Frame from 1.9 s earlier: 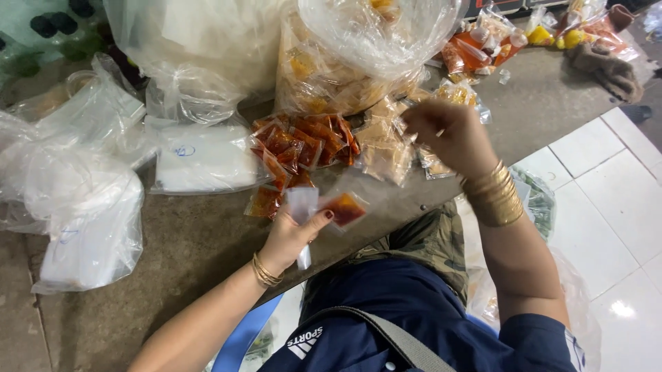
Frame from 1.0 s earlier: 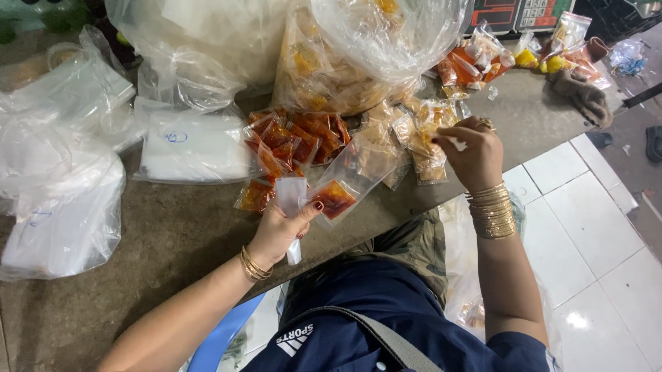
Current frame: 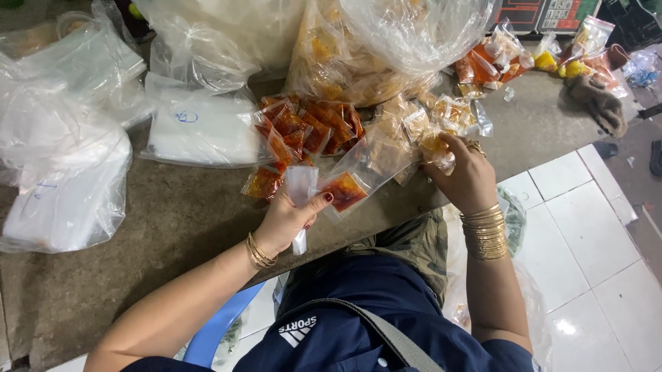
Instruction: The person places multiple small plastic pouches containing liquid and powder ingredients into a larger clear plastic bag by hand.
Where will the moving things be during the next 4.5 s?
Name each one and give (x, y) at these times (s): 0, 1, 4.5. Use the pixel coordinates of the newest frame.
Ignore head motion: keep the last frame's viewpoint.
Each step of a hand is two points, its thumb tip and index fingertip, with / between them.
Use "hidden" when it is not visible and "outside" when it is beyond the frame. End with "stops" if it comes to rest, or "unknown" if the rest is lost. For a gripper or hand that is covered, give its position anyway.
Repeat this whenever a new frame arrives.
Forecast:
clear bag with red sauce pouch: (356, 178) (359, 195) hidden
yellow ingredient pouch: (435, 149) (418, 172) hidden
left hand: (329, 198)/(320, 192) (334, 207)/(333, 198) unknown
right hand: (428, 165)/(441, 139) (432, 159)/(430, 151) (389, 207)/(381, 202)

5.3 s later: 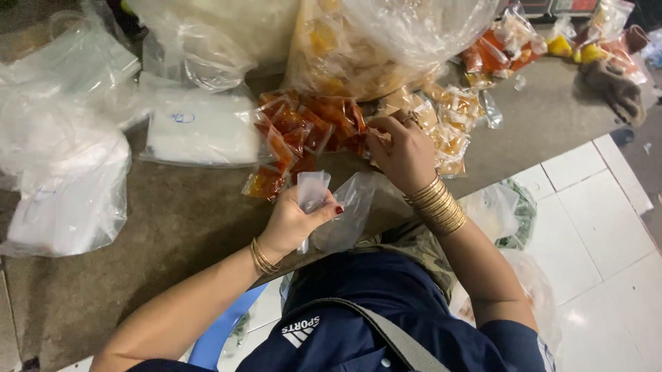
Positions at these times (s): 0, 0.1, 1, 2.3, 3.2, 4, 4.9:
folded bunch of small clear bags: (311, 194) (309, 192) (313, 198) (306, 196) (297, 191) (306, 194) (304, 193)
clear plastic bag: (346, 212) (343, 211) (343, 231) (336, 226) (349, 171) (351, 183) (350, 181)
red sauce pouch: hidden hidden (370, 167) (346, 201) (335, 190) (341, 199) (340, 196)
tan powder pouch: hidden hidden hidden hidden hidden (431, 135) (406, 153)
left hand: (343, 206)/(336, 203) (343, 206)/(334, 202) (338, 205)/(334, 213) (338, 209)/(336, 201) (332, 195)/(321, 200) (334, 206)/(337, 198) (338, 202)/(337, 191)
right hand: (366, 137)/(371, 127) (353, 132)/(361, 122) (391, 164)/(394, 152) (352, 212)/(353, 189) (401, 153)/(410, 134) (434, 139)/(432, 133) (419, 143)/(404, 127)

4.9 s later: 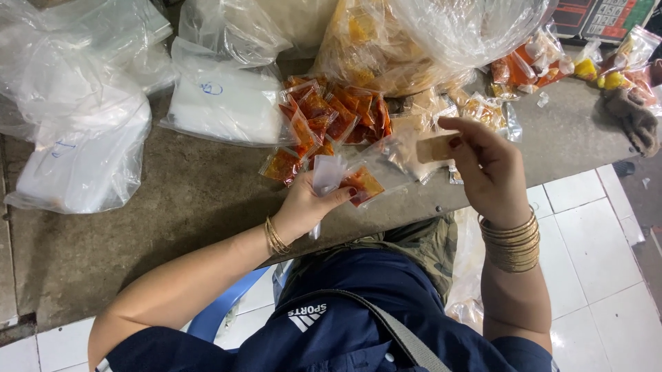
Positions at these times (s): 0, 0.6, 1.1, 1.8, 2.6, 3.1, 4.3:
folded bunch of small clear bags: (327, 178) (327, 179) (324, 176) (332, 181) (332, 180) (336, 168) (350, 185)
clear plastic bag: (374, 172) (376, 171) (376, 173) (382, 177) (379, 194) (539, 277) hidden
tan powder pouch: (439, 149) (384, 171) (362, 182) (368, 187) hidden hidden hidden
yellow ingredient pouch: hidden hidden hidden (455, 152) (373, 195) (536, 276) hidden
left hand: (360, 191)/(360, 181) (360, 193)/(354, 186) (353, 191)/(343, 193) (358, 192)/(357, 186) (360, 192)/(359, 187) (349, 184)/(349, 184) (371, 199)/(360, 198)
right hand: (453, 140)/(440, 123) (401, 169)/(408, 157) (469, 142)/(473, 131) (472, 144)/(470, 141) (398, 201)/(393, 192) (563, 284)/(562, 285) (371, 183)/(378, 177)

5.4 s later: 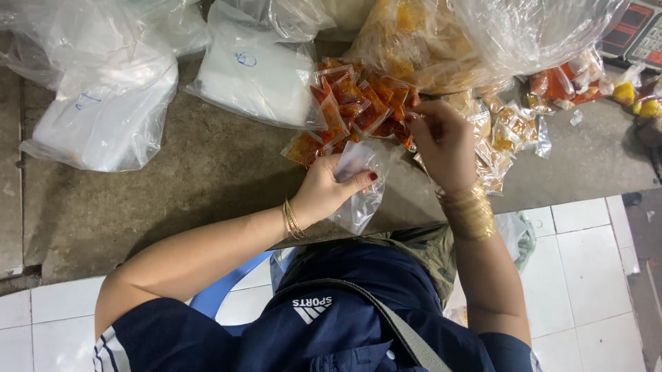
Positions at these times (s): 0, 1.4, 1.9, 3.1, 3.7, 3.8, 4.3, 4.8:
folded bunch of small clear bags: (352, 163) (356, 169) (355, 169) (355, 170) (335, 154) (344, 157) (356, 180) (368, 178)
clear plastic bag: (361, 198) (376, 197) (380, 196) (360, 213) (359, 208) (367, 206) (395, 209) (407, 192)
red sauce pouch: hidden (418, 123) (407, 148) (405, 177) (419, 200) (403, 210) (380, 208) (390, 202)
left hand: (383, 178)/(371, 183) (382, 189)/(376, 181) (383, 189)/(377, 180) (376, 187)/(380, 182) (357, 173)/(358, 168) (365, 175)/(364, 169) (377, 205)/(381, 197) (393, 206)/(393, 195)
right hand: (407, 120)/(408, 114) (447, 126)/(447, 106) (417, 158)/(424, 126) (420, 182)/(418, 169) (412, 209)/(410, 191) (406, 210)/(409, 194) (433, 203)/(440, 191) (480, 163)/(478, 158)

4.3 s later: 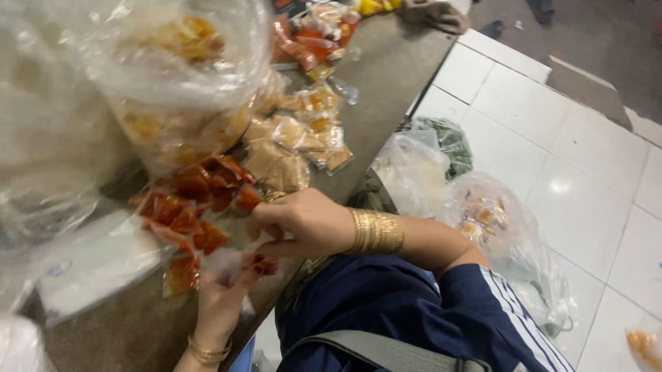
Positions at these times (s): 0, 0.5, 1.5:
clear plastic bag: (259, 267) (260, 243) (251, 246)
right hand: (258, 251)/(257, 236) (266, 189)/(263, 186) (272, 214)/(258, 210)

